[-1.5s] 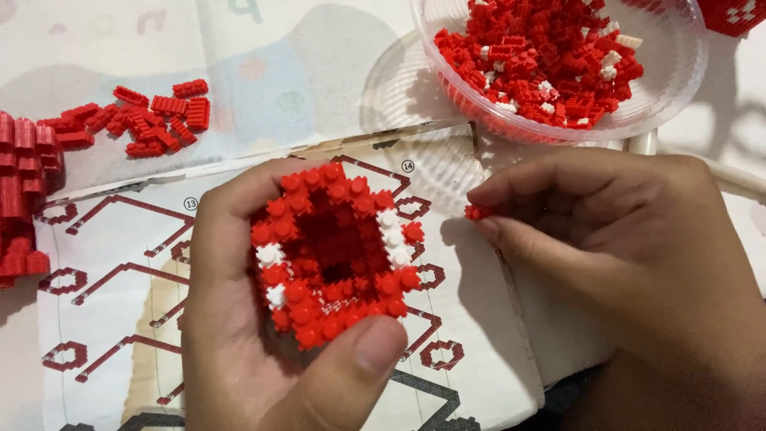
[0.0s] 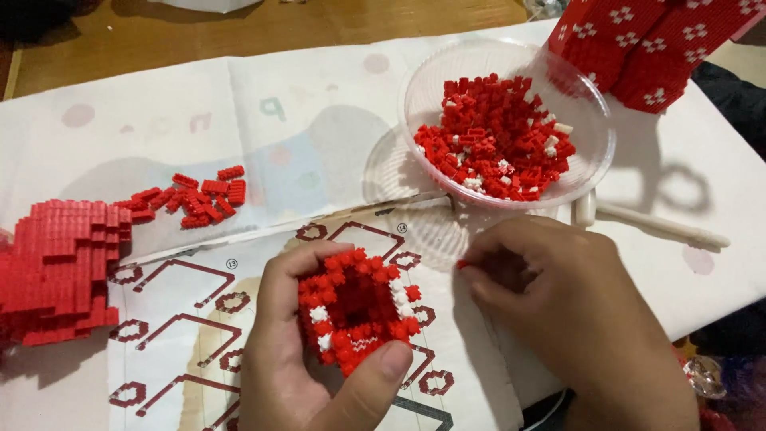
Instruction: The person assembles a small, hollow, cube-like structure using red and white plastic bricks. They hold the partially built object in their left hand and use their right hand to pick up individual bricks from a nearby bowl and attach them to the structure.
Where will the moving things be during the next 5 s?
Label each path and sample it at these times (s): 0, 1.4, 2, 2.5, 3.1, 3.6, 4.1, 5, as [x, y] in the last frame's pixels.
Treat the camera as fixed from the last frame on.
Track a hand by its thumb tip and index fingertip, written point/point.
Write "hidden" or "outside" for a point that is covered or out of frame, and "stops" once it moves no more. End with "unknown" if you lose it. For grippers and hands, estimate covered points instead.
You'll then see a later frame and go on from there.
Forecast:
hollow red and white brick structure: [358, 309] [356, 309] [354, 310] [356, 310] [354, 309] [354, 308] [310, 285] [356, 308]
short oblong red brick: [463, 263] [500, 255] stops
left hand: [396, 345]/[353, 256] [396, 346]/[355, 256] [397, 344]/[355, 256] [398, 344]/[354, 254] [394, 346]/[353, 257] [395, 344]/[355, 255] [369, 329]/[337, 250] [400, 338]/[349, 255]
right hand: [474, 280]/[471, 276] [460, 110]/[466, 110] [433, 129]/[431, 135] [440, 127]/[432, 134] [461, 133]/[451, 136] [442, 120]/[442, 128] [532, 154]/[527, 133] [545, 263]/[536, 253]

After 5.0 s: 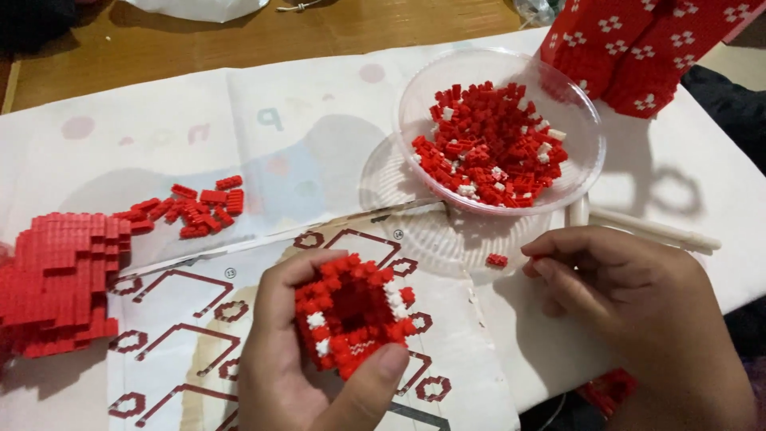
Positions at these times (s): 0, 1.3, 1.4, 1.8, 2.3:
tiny red single-stud brick: [534, 262] [606, 250] [596, 247] [500, 273] [492, 273]
left hand: [397, 344]/[346, 263] [387, 351]/[333, 263] [388, 351]/[333, 263] [390, 353]/[337, 261] [429, 374]/[356, 263]
right hand: [540, 268]/[532, 258] [615, 255]/[599, 237] [597, 257]/[585, 236] [507, 298]/[491, 269] [491, 322]/[507, 299]

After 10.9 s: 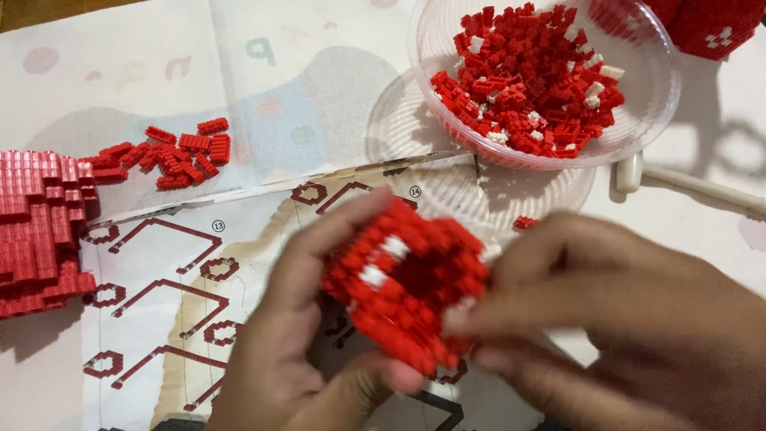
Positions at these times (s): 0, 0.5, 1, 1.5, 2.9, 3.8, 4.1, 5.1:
hollow red and white brick structure: [407, 285] [332, 304] [334, 301] [340, 294] [331, 295] [337, 292] [336, 290] [352, 298]
tiny red single-stud brick: hidden hidden hidden hidden hidden [523, 246] [523, 246] [545, 264]
left hand: [433, 370]/[388, 199] [349, 377]/[279, 255] [353, 372]/[286, 258] [358, 359]/[286, 253] [391, 353]/[275, 192] [394, 344]/[303, 197] [396, 339]/[305, 199] [416, 341]/[316, 196]
right hand: [716, 300]/[686, 202] [417, 347]/[393, 237] [403, 363]/[399, 264] [413, 352]/[420, 280] [519, 261]/[489, 248] [596, 223]/[580, 201] [542, 255]/[541, 229] [546, 267]/[543, 263]

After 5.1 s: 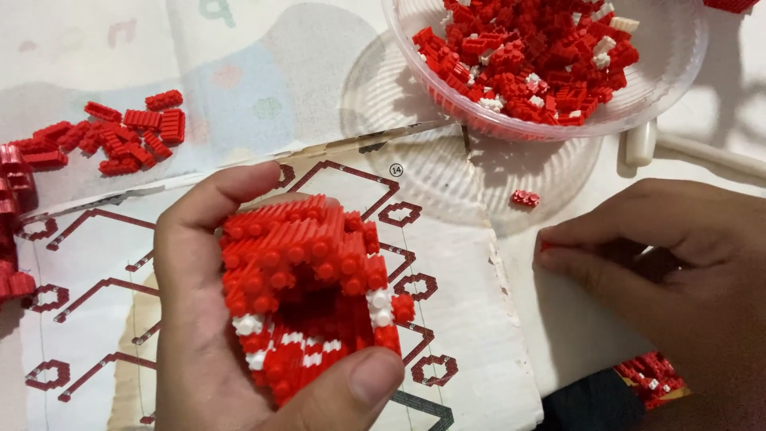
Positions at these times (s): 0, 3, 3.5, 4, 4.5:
tiny red single-stud brick: [545, 245] hidden hidden [434, 328] [428, 344]
left hand: [386, 351]/[270, 173] [359, 340]/[272, 173] [371, 340]/[274, 177] [384, 344]/[281, 179] [394, 374]/[276, 189]

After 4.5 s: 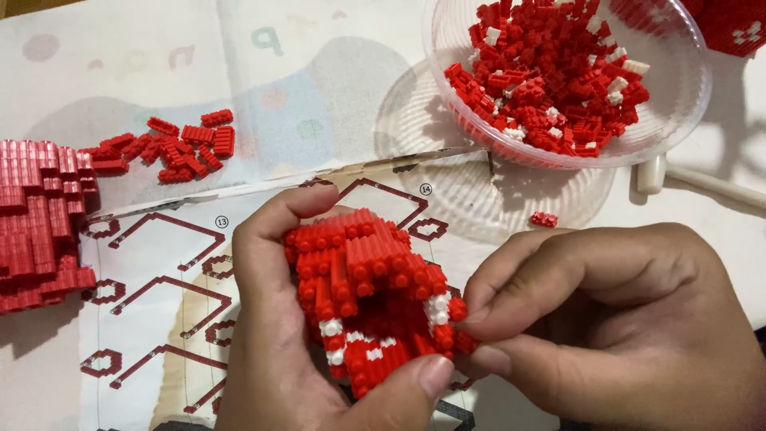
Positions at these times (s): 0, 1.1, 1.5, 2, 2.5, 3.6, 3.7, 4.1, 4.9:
left hand: [441, 363]/[337, 199] [451, 365]/[343, 198] [452, 361]/[343, 197] [450, 364]/[343, 198] [446, 365]/[343, 197] [452, 367]/[340, 196] [455, 368]/[340, 196] stops
right hand: [472, 363]/[482, 336] [468, 358]/[493, 350] [471, 357]/[498, 355] [463, 368]/[489, 361] [469, 369]/[483, 355] [468, 364]/[490, 354] [467, 363]/[489, 354] [466, 367]/[499, 361] [470, 362]/[501, 358]

